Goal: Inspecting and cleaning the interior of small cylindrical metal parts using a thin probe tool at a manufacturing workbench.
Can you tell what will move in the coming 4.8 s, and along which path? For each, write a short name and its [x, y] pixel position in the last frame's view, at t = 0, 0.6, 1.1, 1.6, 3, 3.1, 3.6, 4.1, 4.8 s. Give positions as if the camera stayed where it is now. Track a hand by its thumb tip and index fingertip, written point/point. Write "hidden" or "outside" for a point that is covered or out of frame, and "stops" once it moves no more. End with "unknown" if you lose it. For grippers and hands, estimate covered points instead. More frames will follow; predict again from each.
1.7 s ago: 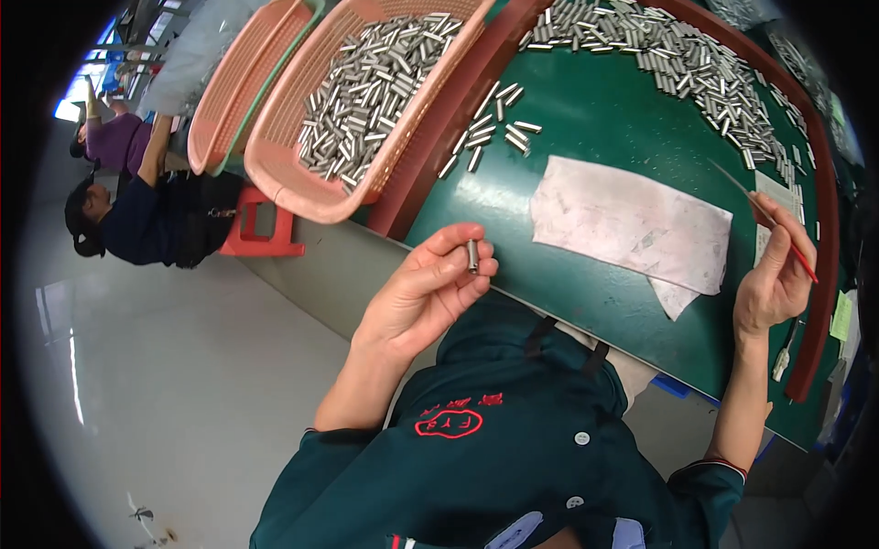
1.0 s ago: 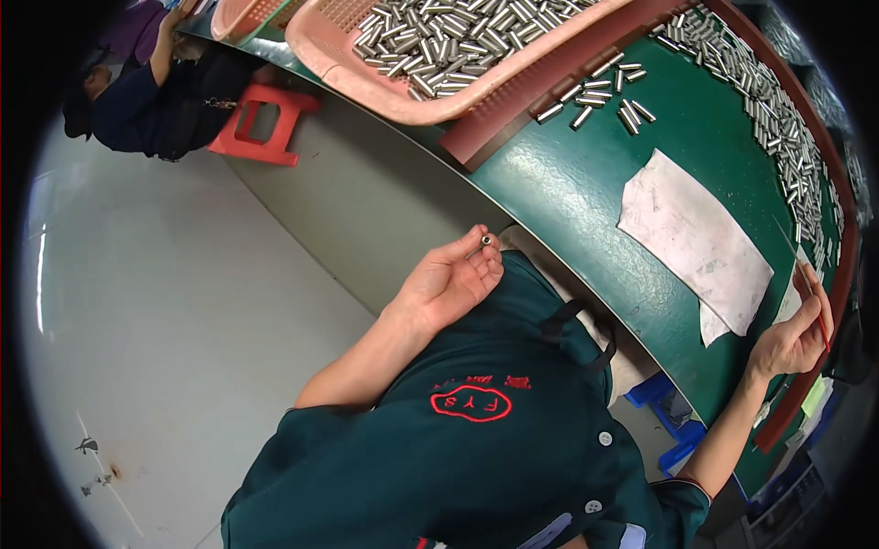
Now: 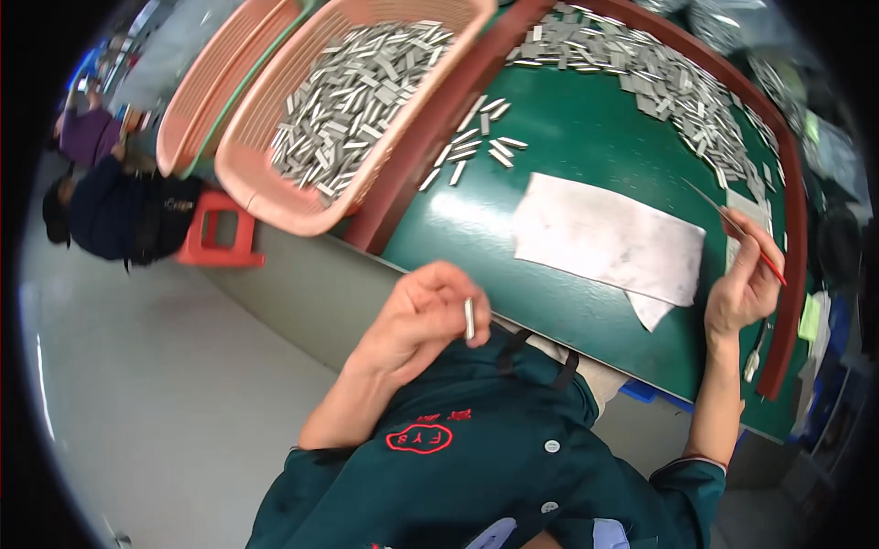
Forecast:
red-handled needle file: [739, 231] [755, 254] [743, 249] [751, 224] [668, 334] [670, 336] [719, 356] [807, 212] [767, 228]
small metal cylinder: [470, 318] [617, 173] [526, 13] hidden hidden hidden hidden hidden hidden
left hand: [457, 312]/[467, 289] [606, 163]/[614, 144] [513, 35]/[524, 1] [654, 119]/[633, 126] [528, 322]/[524, 212] [526, 323]/[521, 211] [523, 286]/[516, 202] [624, 96]/[626, 87] [613, 84]/[611, 67]
right hand: [748, 238]/[747, 221] [745, 237]/[757, 237] [735, 239]/[748, 238] [772, 226]/[759, 215] [653, 374]/[668, 357] [658, 375]/[672, 358] [712, 384]/[724, 372] [800, 226]/[803, 210] [759, 227]/[766, 217]

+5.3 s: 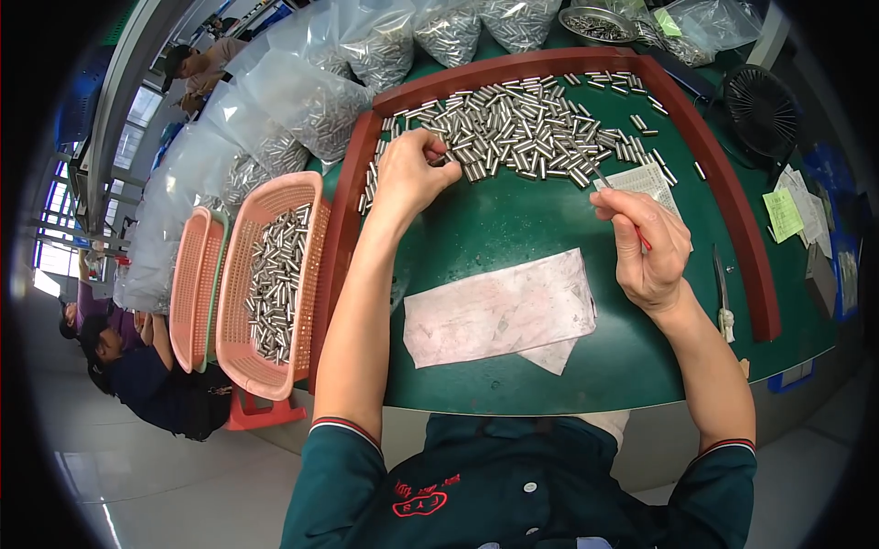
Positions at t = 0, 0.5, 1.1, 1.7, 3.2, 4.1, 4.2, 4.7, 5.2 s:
red-handled needle file: [617, 202] [602, 196] [543, 241] [530, 248] [528, 239] [540, 248] [538, 247] [530, 269] [533, 246]
small metal cylinder: hidden [451, 202] [482, 224] [489, 231] [484, 218] [485, 222] [488, 223] [498, 225] [462, 205]
left hand: [446, 169]/[433, 156] [446, 205]/[447, 194] [478, 231]/[472, 224] [483, 238]/[480, 233] [479, 228]/[476, 221] [472, 218]/[477, 222] [473, 218]/[479, 223] [488, 225]/[488, 224] [449, 204]/[453, 204]
right hand: [605, 210]/[605, 197] [596, 202]/[592, 185] [552, 281]/[550, 251] [520, 273]/[534, 255] [521, 254]/[531, 238] [530, 266]/[546, 246] [528, 265]/[540, 246] [514, 290]/[534, 267] [543, 264]/[541, 253]

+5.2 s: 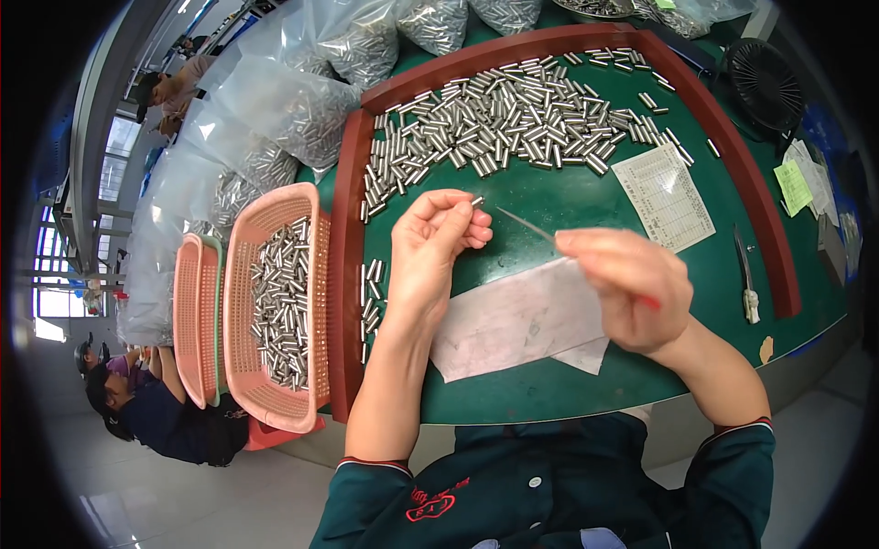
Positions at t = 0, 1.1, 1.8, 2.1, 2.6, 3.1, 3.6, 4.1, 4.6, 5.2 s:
red-handled needle file: [570, 250] [629, 196] [597, 208] [590, 211] [600, 194] [590, 197] [594, 194] [600, 180] stops
small metal cylinder: [475, 203] [482, 215] [495, 223] stops
left hand: [461, 203]/[466, 203] [469, 212]/[476, 214] [480, 217]/[488, 217] stops
right hand: [580, 267]/[581, 258] [647, 195]/[644, 181] [612, 203]/[604, 196] [611, 203]/[604, 196] [621, 186]/[611, 176] [618, 185]/[605, 176] [621, 186]/[610, 178] [632, 167]/[617, 160] stops

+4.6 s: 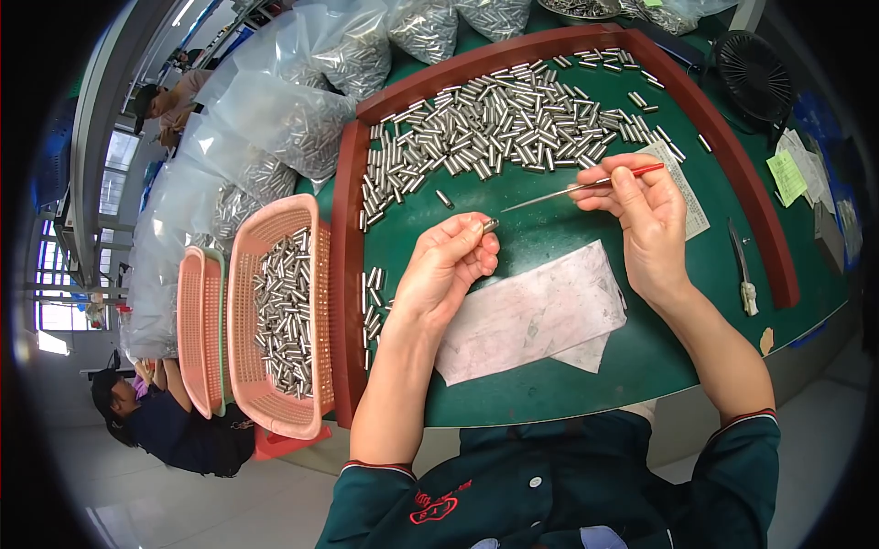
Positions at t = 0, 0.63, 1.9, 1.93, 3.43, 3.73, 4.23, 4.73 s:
red-handled needle file: [582, 187] [589, 185] [587, 204] [588, 203] [576, 254] [571, 254] [568, 276] [572, 271]
small metal cylinder: [490, 226] [492, 227] [414, 313] [418, 300] [483, 244] [487, 247] stops
left hand: [474, 222]/[484, 223] [477, 223]/[486, 223] [396, 308]/[414, 314] [402, 293]/[418, 305] [469, 250]/[476, 243] [474, 251]/[480, 245] [486, 258]/[485, 248] [485, 256]/[483, 245]
right hand: [616, 167]/[602, 165] [622, 167]/[605, 162] [627, 179]/[607, 168] [628, 183]/[609, 171] [571, 261]/[583, 249] [563, 265]/[578, 253] [549, 296]/[575, 274] [556, 290]/[576, 271]

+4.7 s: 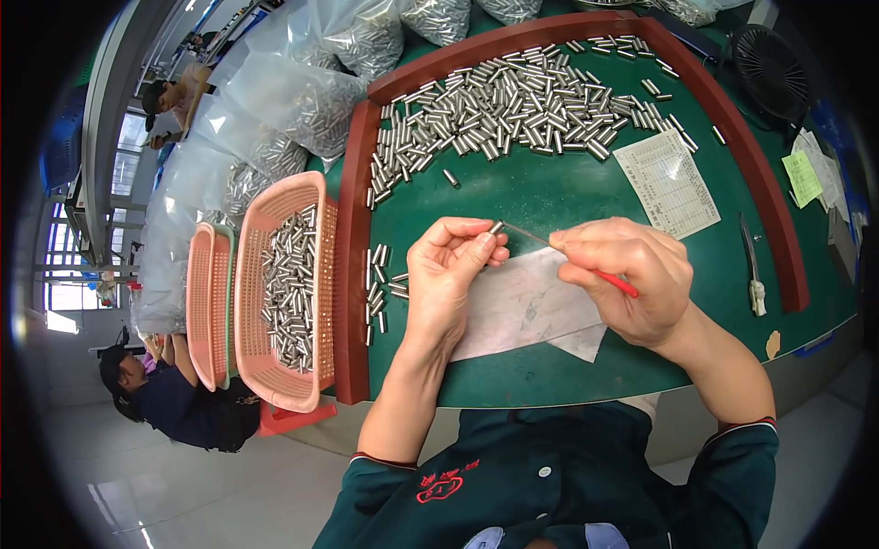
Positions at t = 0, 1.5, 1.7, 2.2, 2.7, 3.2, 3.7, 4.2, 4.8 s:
red-handled needle file: [570, 254] [567, 265] [562, 262] [577, 238] [593, 236] [580, 237] [581, 237] [606, 204] [602, 188]
small metal cylinder: [496, 229] [493, 239] [496, 243] [493, 233] [448, 250] [427, 332] [428, 384] [430, 419] [443, 414]
left hand: [487, 237]/[485, 226] [497, 249]/[490, 238] [499, 252]/[492, 241] [494, 246]/[486, 237] [443, 264]/[437, 253] [431, 332]/[420, 329] [426, 334]/[420, 334] [415, 413]/[428, 426] [431, 407]/[444, 420]
right hand: [553, 273]/[573, 254] [564, 286]/[567, 273] [557, 286]/[563, 272] [562, 257]/[574, 240] [610, 240]/[620, 219] [608, 227]/[596, 215] [595, 229]/[592, 218] [638, 182]/[620, 182] [639, 162]/[625, 172]

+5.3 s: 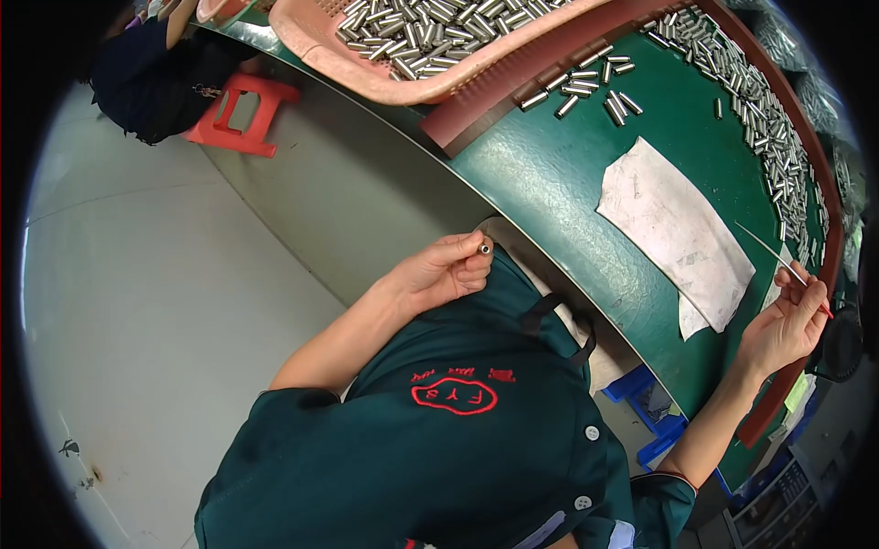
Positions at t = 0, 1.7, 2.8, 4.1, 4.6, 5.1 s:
red-handled needle file: [786, 265] [795, 278] [794, 276] [800, 288] [792, 290] [812, 298]
small metal cylinder: [483, 248] [742, 140] [733, 141] [738, 182] [745, 211] [747, 163]
left hand: [475, 232]/[479, 256] [752, 134]/[748, 131] [741, 127]/[742, 137] [734, 175]/[737, 173] [741, 197]/[746, 196] [744, 150]/[743, 154]
right hand: [815, 290]/[802, 278] [815, 282]/[805, 278] [817, 282]/[805, 278] [793, 286]/[806, 293] [778, 286]/[795, 301] [816, 302]/[818, 301]

